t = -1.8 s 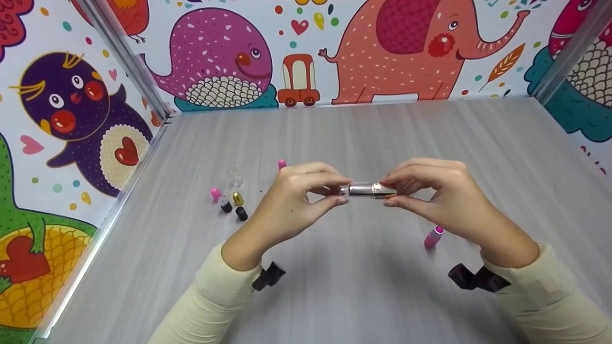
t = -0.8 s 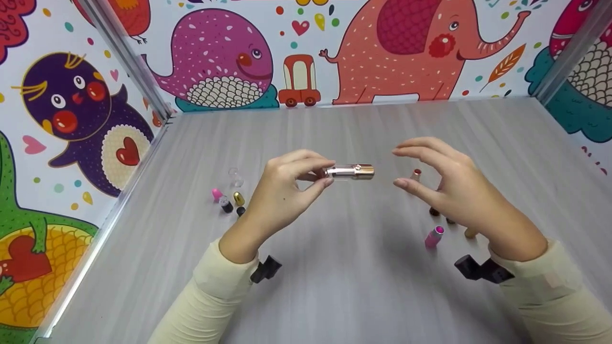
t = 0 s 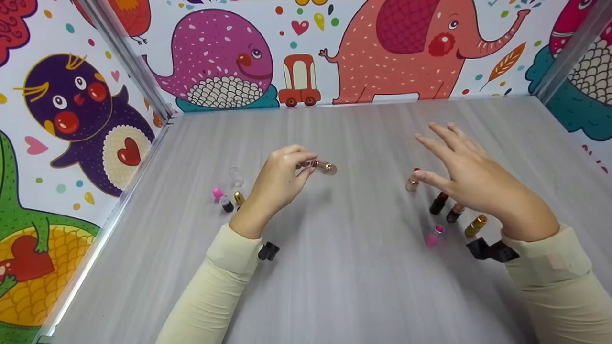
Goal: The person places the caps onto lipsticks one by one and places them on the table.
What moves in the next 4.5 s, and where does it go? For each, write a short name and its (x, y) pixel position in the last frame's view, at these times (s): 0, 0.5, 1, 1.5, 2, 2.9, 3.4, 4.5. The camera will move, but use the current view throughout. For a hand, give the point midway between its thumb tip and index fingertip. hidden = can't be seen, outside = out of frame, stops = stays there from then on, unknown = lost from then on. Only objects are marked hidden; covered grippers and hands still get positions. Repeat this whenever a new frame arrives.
rose-gold lipstick: (325, 167) (314, 171) (307, 172) stops
left hand: (316, 166) (311, 165) (306, 164) (304, 165) (304, 165) (291, 152) (241, 160) (235, 177)

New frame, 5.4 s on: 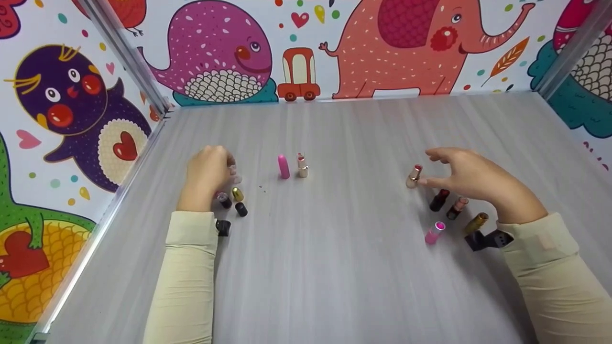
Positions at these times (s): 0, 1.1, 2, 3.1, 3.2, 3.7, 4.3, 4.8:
rose-gold lipstick: (414, 177) (414, 176) (413, 177) (441, 173) (441, 173) (445, 169) (455, 157) (444, 148)
right hand: (421, 173) (413, 186) (414, 187) (440, 180) (441, 181) (443, 179) (451, 172) (442, 165)

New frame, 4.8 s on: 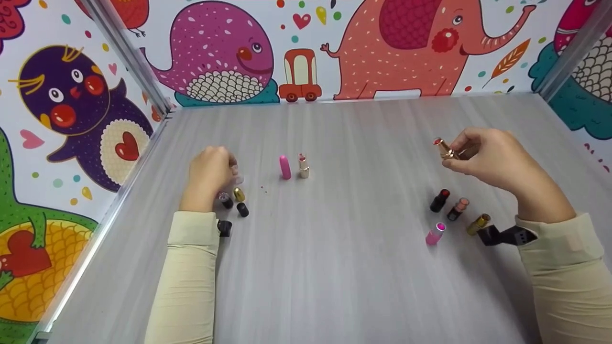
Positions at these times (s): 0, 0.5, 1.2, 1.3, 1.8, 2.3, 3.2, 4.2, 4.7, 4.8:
rose-gold lipstick: (445, 149) (423, 160) (420, 160) (420, 160) (415, 158) (405, 163) (387, 173) (380, 184) (375, 189) (374, 189)
clear lipstick cap: (237, 176) (237, 175) (234, 152) (242, 143) (275, 144) (310, 155) (342, 175) (351, 183) (356, 188) (357, 189)
left hand: (234, 173) (236, 171) (231, 151) (237, 146) (265, 146) (300, 158) (333, 179) (344, 187) (349, 193) (349, 193)
right hand: (443, 166) (428, 175) (425, 175) (425, 174) (422, 172) (411, 176) (395, 186) (385, 196) (381, 202) (381, 202)

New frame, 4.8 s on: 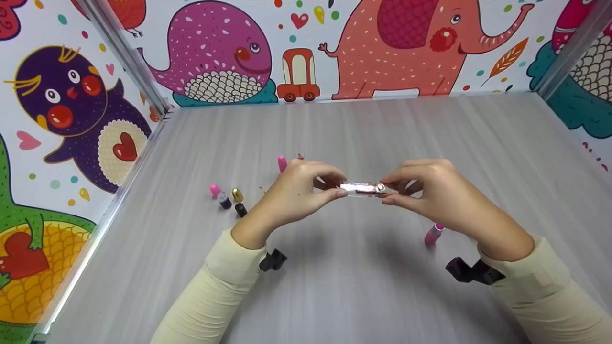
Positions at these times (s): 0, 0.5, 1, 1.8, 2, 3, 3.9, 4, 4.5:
rose-gold lipstick: (372, 189) (372, 190) (373, 186) (372, 186) (372, 186) (372, 185) (352, 177) (349, 178) (332, 174)
clear lipstick cap: (356, 189) (357, 190) (357, 186) (357, 186) (357, 186) (356, 185) (336, 170) (335, 171) (325, 164)
left hand: (347, 193) (349, 195) (348, 192) (348, 192) (349, 192) (349, 192) (340, 174) (340, 174) (332, 167)
right hand: (379, 202) (378, 200) (380, 195) (380, 196) (380, 196) (380, 197) (390, 171) (393, 167) (401, 166)

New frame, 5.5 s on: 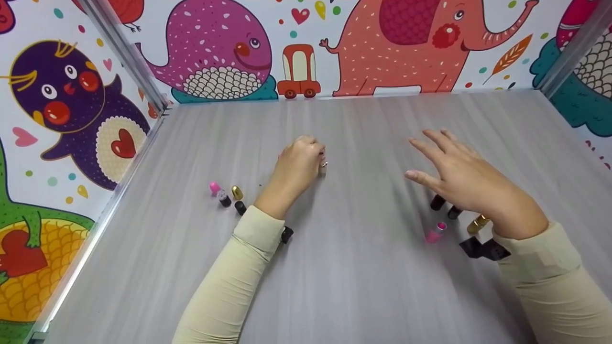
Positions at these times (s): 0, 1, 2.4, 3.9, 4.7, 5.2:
left hand: (321, 159) (319, 158) (256, 163) (237, 194) stops
right hand: (406, 163) (406, 166) (409, 166) (429, 159) (482, 228) (471, 234)

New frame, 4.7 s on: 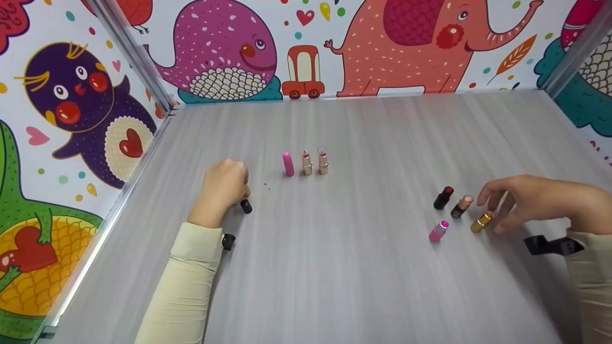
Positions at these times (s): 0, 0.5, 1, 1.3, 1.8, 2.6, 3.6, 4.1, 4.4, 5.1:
gold lipstick: (482, 222) (483, 220) (484, 208) (484, 191) (480, 189) (485, 165) (455, 158) (428, 152) (401, 154) (404, 160)
gold lipstick cap: (247, 192) (247, 192) (247, 192) (247, 192) (247, 192) (247, 192) hidden hidden hidden (264, 153)
left hand: (244, 191) (241, 193) (242, 193) (241, 193) (240, 193) (241, 193) (242, 192) (241, 192) (242, 192) (267, 157)
right hand: (485, 226) (474, 233) (477, 221) (477, 203) (473, 205) (479, 182) (456, 174) (429, 167) (404, 168) (405, 174)

